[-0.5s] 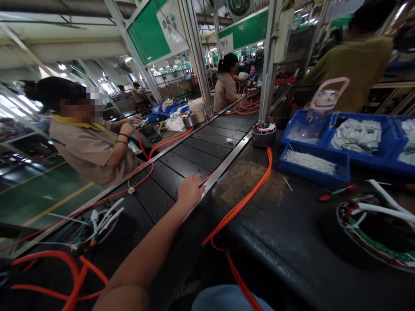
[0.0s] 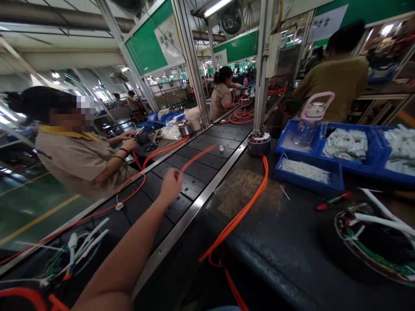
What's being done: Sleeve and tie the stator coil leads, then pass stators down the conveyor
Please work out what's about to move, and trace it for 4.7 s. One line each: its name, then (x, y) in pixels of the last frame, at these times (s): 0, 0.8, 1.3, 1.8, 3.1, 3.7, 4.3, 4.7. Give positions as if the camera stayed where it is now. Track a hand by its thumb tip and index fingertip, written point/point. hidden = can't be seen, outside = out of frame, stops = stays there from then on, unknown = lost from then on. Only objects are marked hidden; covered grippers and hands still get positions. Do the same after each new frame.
motor stator with orange cable: (371, 244) (378, 241) (379, 233) (374, 233) outside (410, 250) outside outside
left hand: (179, 175)/(179, 174) (364, 260)/(389, 242) (402, 262)/(407, 261) (398, 261)/(401, 263) (353, 237)/(347, 207) (389, 262)/(392, 253) (407, 255)/outside outside

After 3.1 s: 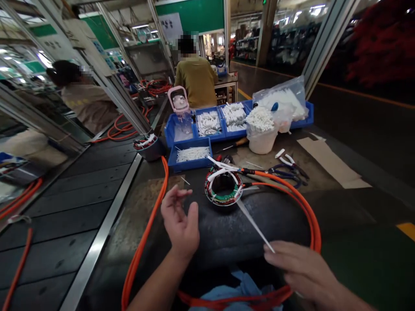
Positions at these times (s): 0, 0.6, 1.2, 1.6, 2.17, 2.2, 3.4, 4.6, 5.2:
motor stator with orange cable: (224, 187) (227, 188) (227, 184) (225, 184) (224, 183) (224, 183) (222, 185) (215, 201) (214, 201)
white cable tie: (255, 225) (246, 224) (236, 200) (239, 205) (240, 207) (240, 207) hidden hidden hidden
left hand: (197, 206)/(183, 189) (225, 202)/(227, 193) (228, 192)/(236, 192) (238, 205)/(246, 200) (231, 202)/(229, 197) (231, 202)/(230, 197) (238, 207)/(231, 187) outside/(168, 302) (222, 226)/(219, 212)
right hand: (287, 277)/(280, 274) (274, 266)/(261, 258) (238, 209)/(243, 202) (239, 209)/(246, 206) (262, 170)/(249, 169) (263, 159)/(251, 157) (261, 184)/(263, 161) (178, 280)/(173, 283) (257, 225)/(256, 207)

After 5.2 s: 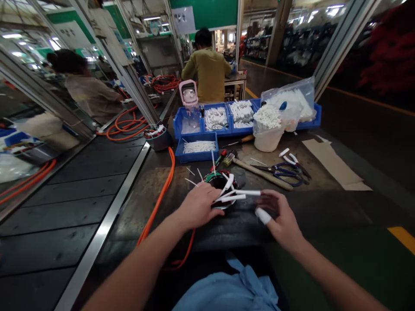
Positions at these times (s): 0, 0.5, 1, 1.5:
right hand: (258, 213)/(259, 197) (251, 206)/(246, 204) (245, 195)/(231, 195) (250, 203)/(238, 198)

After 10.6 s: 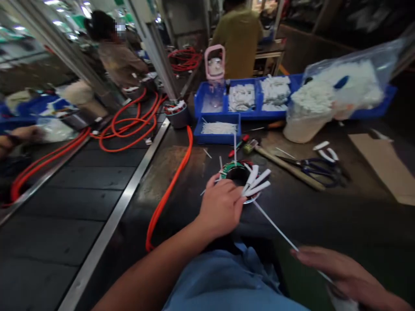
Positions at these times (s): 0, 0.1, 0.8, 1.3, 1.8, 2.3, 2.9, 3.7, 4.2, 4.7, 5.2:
white cable tie: hidden (278, 228) (256, 218) (252, 207) (257, 209) (250, 204) hidden hidden hidden hidden hidden
left hand: (245, 198)/(247, 196) (245, 198)/(249, 195) (244, 198)/(247, 173) (244, 200)/(253, 194) (247, 206)/(254, 194) (245, 204)/(256, 194) (243, 201)/(244, 201) (249, 206)/(245, 198) (227, 212)/(231, 184) (240, 197)/(243, 188) (241, 195)/(240, 183)

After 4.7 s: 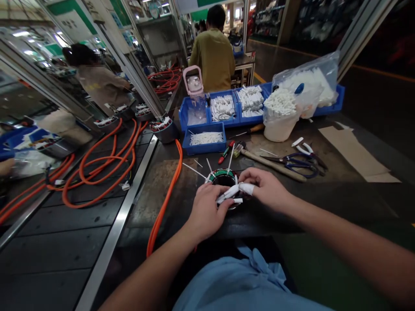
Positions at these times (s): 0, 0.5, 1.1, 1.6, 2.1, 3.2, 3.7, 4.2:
left hand: (230, 200)/(232, 191) (231, 198)/(228, 187) (235, 205)/(236, 190) (239, 209)/(231, 194) (225, 202)/(227, 189) unknown
right hand: (242, 190)/(239, 185) (253, 211)/(257, 205) (248, 199)/(233, 194) (239, 193)/(233, 192) (232, 193)/(228, 191) (243, 104)/(245, 101) (244, 106)/(247, 104) (247, 100)/(246, 99)

